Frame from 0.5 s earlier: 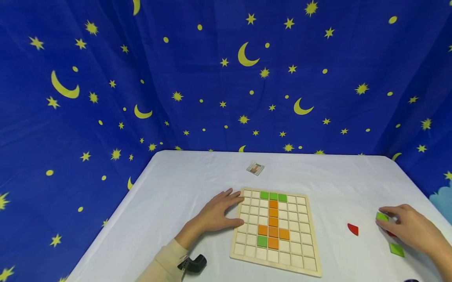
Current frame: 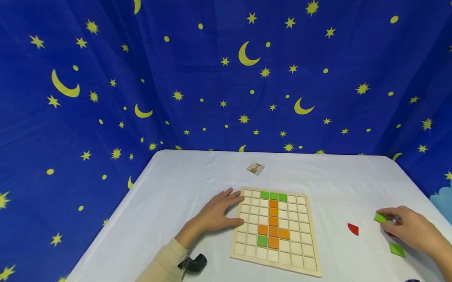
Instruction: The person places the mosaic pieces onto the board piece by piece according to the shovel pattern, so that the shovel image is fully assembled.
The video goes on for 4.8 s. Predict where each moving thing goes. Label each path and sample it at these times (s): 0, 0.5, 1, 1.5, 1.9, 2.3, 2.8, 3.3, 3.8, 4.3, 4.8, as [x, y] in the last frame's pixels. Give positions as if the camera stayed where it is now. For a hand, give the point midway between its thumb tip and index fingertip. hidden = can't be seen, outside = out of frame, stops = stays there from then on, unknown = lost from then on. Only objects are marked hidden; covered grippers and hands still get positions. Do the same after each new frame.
green square tile: [381, 218] [371, 216] [350, 214] [333, 216] [320, 220] [310, 222] [301, 226] [295, 233] [288, 241] [286, 245] [285, 245]
right hand: [379, 221] [369, 217] [345, 216] [329, 217] [316, 221] [307, 224] [297, 228] [291, 234] [283, 243] [281, 248] [281, 248]

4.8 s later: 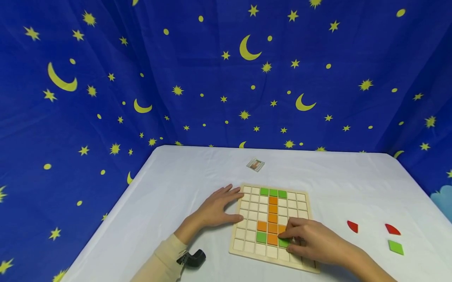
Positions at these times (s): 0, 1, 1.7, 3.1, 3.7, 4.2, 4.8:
green square tile: [395, 247] [395, 247] hidden [395, 247] [373, 234] [349, 227] [324, 225]
right hand: [280, 245] [314, 232] [348, 229] [392, 249] [368, 237] [343, 227] [320, 226]

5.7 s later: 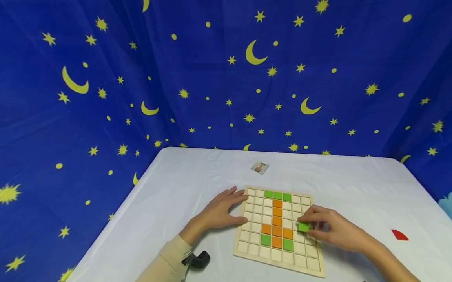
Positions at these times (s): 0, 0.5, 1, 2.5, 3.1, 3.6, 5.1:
green square tile: [303, 227] [293, 229] [284, 232] [276, 253] stops
right hand: [300, 228] [290, 230] [280, 233] [271, 255] stops

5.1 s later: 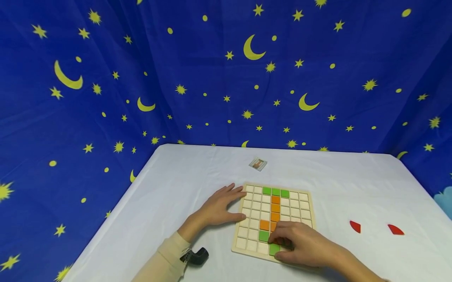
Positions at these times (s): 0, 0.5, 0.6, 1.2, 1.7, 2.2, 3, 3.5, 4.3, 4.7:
red quarter-circle tile: [355, 226] [355, 226] [355, 226] [355, 226] [355, 226] [355, 226] [355, 226] [355, 226] [349, 226] [340, 226]
right hand: [270, 252] [271, 253] [270, 253] [278, 248] [303, 237] [333, 225] [361, 224] [355, 229] [345, 228] [335, 226]

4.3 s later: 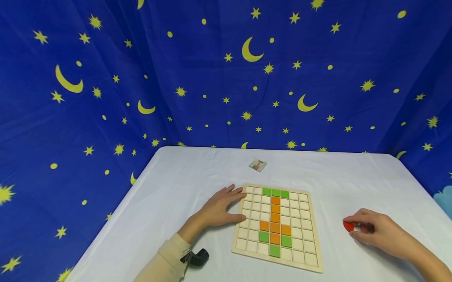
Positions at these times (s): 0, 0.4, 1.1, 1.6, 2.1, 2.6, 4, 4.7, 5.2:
red quarter-circle tile: [348, 226] [339, 225] [318, 225] [303, 227] [293, 228] [282, 231] [262, 248] stops
right hand: [345, 228] [334, 226] [315, 227] [299, 228] [289, 230] [277, 233] [257, 253] stops

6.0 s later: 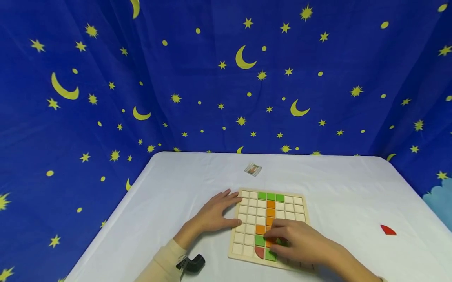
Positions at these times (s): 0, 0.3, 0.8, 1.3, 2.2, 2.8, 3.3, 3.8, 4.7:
red quarter-circle tile: [388, 230] [388, 230] [388, 230] [388, 230] [388, 230] [388, 230] [389, 230] [384, 231] [371, 232]
right hand: [265, 244] [279, 239] [303, 230] [319, 225] [356, 222] [378, 228] [383, 235] [384, 231] [367, 232]

